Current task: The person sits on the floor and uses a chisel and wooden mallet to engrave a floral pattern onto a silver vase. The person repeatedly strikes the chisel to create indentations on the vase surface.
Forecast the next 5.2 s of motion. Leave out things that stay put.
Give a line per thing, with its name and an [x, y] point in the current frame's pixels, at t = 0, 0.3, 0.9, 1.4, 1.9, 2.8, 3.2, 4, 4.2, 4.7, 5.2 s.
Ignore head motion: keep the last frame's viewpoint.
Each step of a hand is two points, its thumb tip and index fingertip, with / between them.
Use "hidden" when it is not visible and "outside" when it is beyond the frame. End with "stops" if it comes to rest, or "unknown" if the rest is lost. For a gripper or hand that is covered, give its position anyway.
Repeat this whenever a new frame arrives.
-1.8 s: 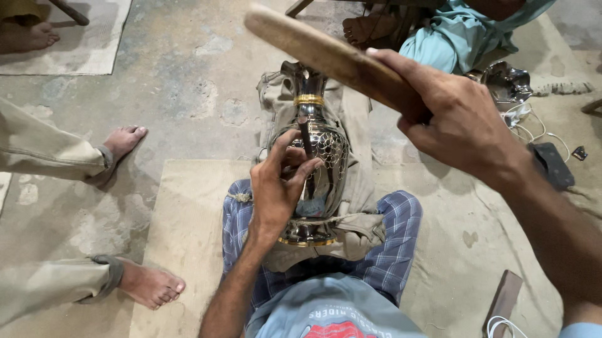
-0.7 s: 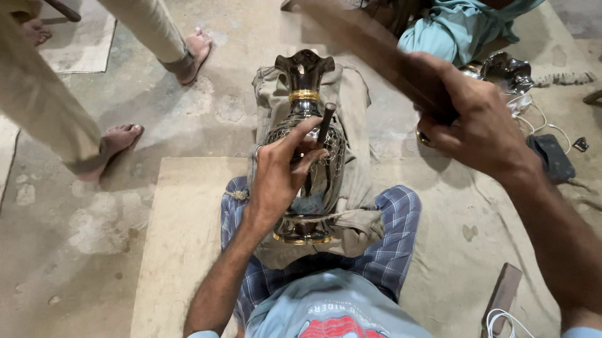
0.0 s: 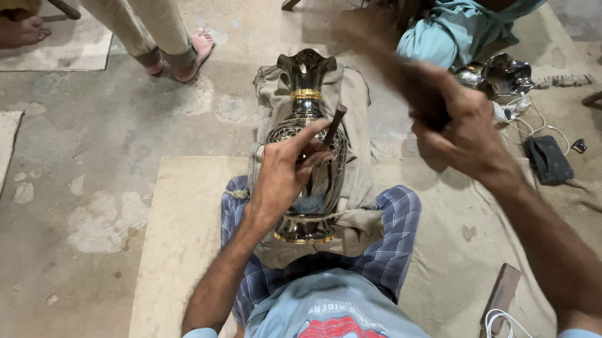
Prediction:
dark metal chisel: [332, 130] [339, 131] [356, 148] [360, 155] [363, 174] [350, 145] [341, 138] [305, 140] [295, 146] [316, 140] [336, 135]
flat wooden mallet stick: [404, 75] [413, 83] [410, 134] [427, 155] [459, 194] [438, 156] [393, 114] [336, 84] [349, 106] [374, 108] [399, 101]
left hand: [324, 156]/[327, 121] [327, 157]/[335, 124] [335, 168]/[359, 137] [339, 174]/[366, 143] [336, 174]/[368, 163] [333, 168]/[350, 133] [326, 161]/[342, 131] [314, 161]/[302, 133] [311, 160]/[293, 137] [320, 159]/[314, 131] [327, 163]/[333, 125]
right hand: [416, 113]/[413, 67] [421, 139]/[420, 86] [422, 165]/[430, 141] [399, 188]/[414, 174] [402, 199]/[418, 193] [425, 174]/[445, 137] [422, 145]/[422, 105] [382, 100]/[349, 55] [375, 114]/[337, 84] [426, 127]/[388, 86] [416, 141]/[407, 95]

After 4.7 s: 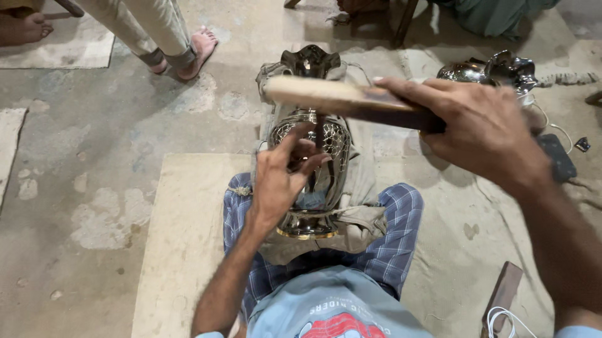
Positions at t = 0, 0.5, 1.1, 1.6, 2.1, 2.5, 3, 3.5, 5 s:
dark metal chisel: [319, 137] [338, 132] [345, 131] [352, 136] [363, 149] [368, 168] [366, 189] [365, 180] [307, 148]
flat wooden mallet stick: [376, 105] [402, 98] [419, 113] [428, 137] [410, 143] [477, 177] [455, 228] [412, 186] [379, 107]
left hand: [322, 157]/[317, 128] [330, 161]/[336, 123] [332, 157]/[343, 126] [333, 161]/[351, 131] [340, 171]/[363, 140] [346, 178]/[374, 158] [340, 182]/[370, 177] [334, 171]/[361, 168] [316, 163]/[304, 140]
right hand: [429, 124]/[391, 84] [419, 139]/[409, 92] [422, 148]/[409, 112] [421, 161]/[410, 127] [422, 173]/[422, 152] [420, 178]/[440, 171] [410, 191]/[428, 189] [414, 187]/[419, 173] [406, 106]/[358, 89]

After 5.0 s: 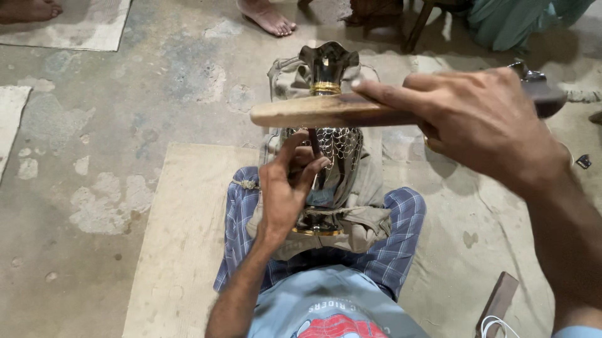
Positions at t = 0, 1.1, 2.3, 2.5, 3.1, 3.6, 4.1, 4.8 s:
dark metal chisel: [314, 146] [358, 142] [372, 157] [370, 161] [353, 143] [301, 150] [299, 156] [312, 149]
flat wooden mallet stick: [390, 109] [401, 144] [463, 147] [442, 164] [452, 154] [379, 108] [305, 107] [359, 95]
left hand: [323, 161]/[312, 137] [338, 166]/[356, 136] [346, 176]/[372, 146] [345, 179]/[372, 151] [334, 155]/[362, 139] [319, 163]/[294, 140] [319, 165]/[296, 147] [324, 162]/[306, 134]
right hand: [418, 110]/[372, 89] [428, 164]/[415, 132] [434, 171]/[454, 152] [435, 177]/[448, 158] [424, 176]/[443, 160] [418, 142]/[399, 93] [367, 108]/[321, 75] [413, 109]/[372, 70]

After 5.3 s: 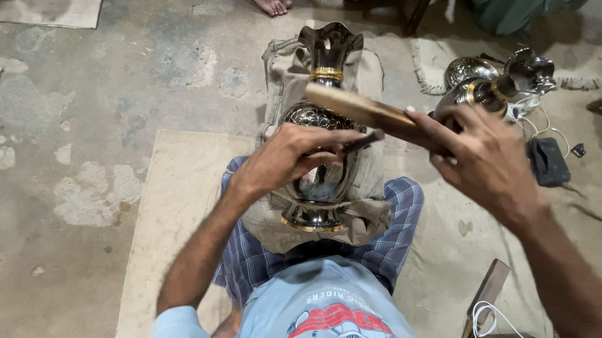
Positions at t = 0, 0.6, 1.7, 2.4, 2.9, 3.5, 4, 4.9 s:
dark metal chisel: [358, 144] [370, 155] [315, 137] [303, 142] [365, 145] [375, 158] [375, 167] [256, 77]
flat wooden mallet stick: [395, 122] [422, 141] [396, 53] [358, 91] [397, 119] [505, 154] [512, 172] [407, 149]
left hand: [338, 161]/[362, 138] [340, 172]/[368, 148] [322, 153]/[312, 123] [318, 157]/[298, 130] [339, 164]/[366, 142] [342, 175]/[373, 152] [346, 172]/[376, 156] [288, 85]/[264, 51]
right hand: [435, 149]/[422, 114] [445, 161]/[458, 134] [431, 106]/[403, 44] [403, 97]/[354, 59] [428, 148]/[428, 108] [440, 172]/[457, 154] [434, 176]/[448, 167] [390, 200]/[389, 159]

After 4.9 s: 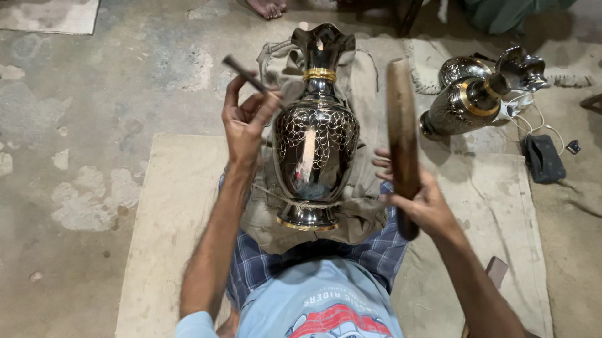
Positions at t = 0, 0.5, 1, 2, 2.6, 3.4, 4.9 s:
dark metal chisel: [251, 79] [247, 91] [249, 119] [297, 146] [305, 137] [365, 152] [337, 136]
flat wooden mallet stick: [403, 148] [392, 150] [406, 140] [373, 99] [363, 88] [390, 143] [470, 65]
left hand: [282, 86]/[258, 54] [262, 84]/[242, 59] [276, 138]/[253, 116] [314, 158]/[293, 137] [319, 157]/[303, 130] [338, 173]/[368, 146] [325, 161]/[336, 124]
right hand: [386, 199]/[385, 159] [369, 205]/[370, 174] [382, 181]/[386, 159] [412, 98]/[373, 57] [408, 95]/[370, 58] [418, 180]/[413, 140] [436, 127]/[456, 73]

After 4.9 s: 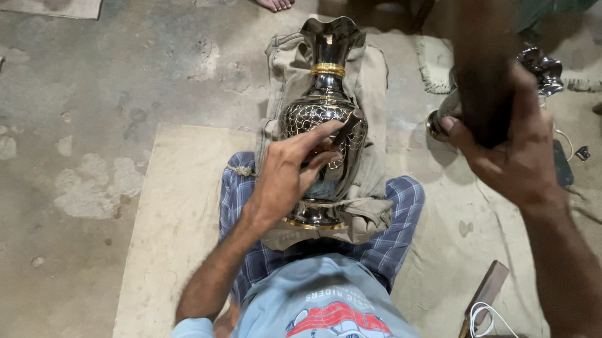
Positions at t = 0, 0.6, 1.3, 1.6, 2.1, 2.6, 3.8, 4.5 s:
dark metal chisel: [343, 132] [319, 134] [303, 153] [300, 150] [293, 144] [299, 135] [337, 132] [367, 146]
flat wooden mallet stick: [484, 66] [390, 74] [350, 111] [309, 137] [385, 96] [356, 55] [407, 102] [439, 125]
left hand: [330, 158]/[343, 121] [326, 157]/[313, 127] [321, 161]/[307, 149] [317, 166]/[304, 150] [312, 151]/[279, 132] [317, 150]/[291, 125] [331, 154]/[336, 121] [336, 165]/[364, 142]
right hand: [446, 128]/[470, 73] [432, 114]/[400, 67] [414, 104]/[357, 77] [388, 113]/[347, 97] [433, 101]/[404, 70] [425, 89]/[391, 37] [443, 110]/[441, 88] [439, 147]/[453, 118]

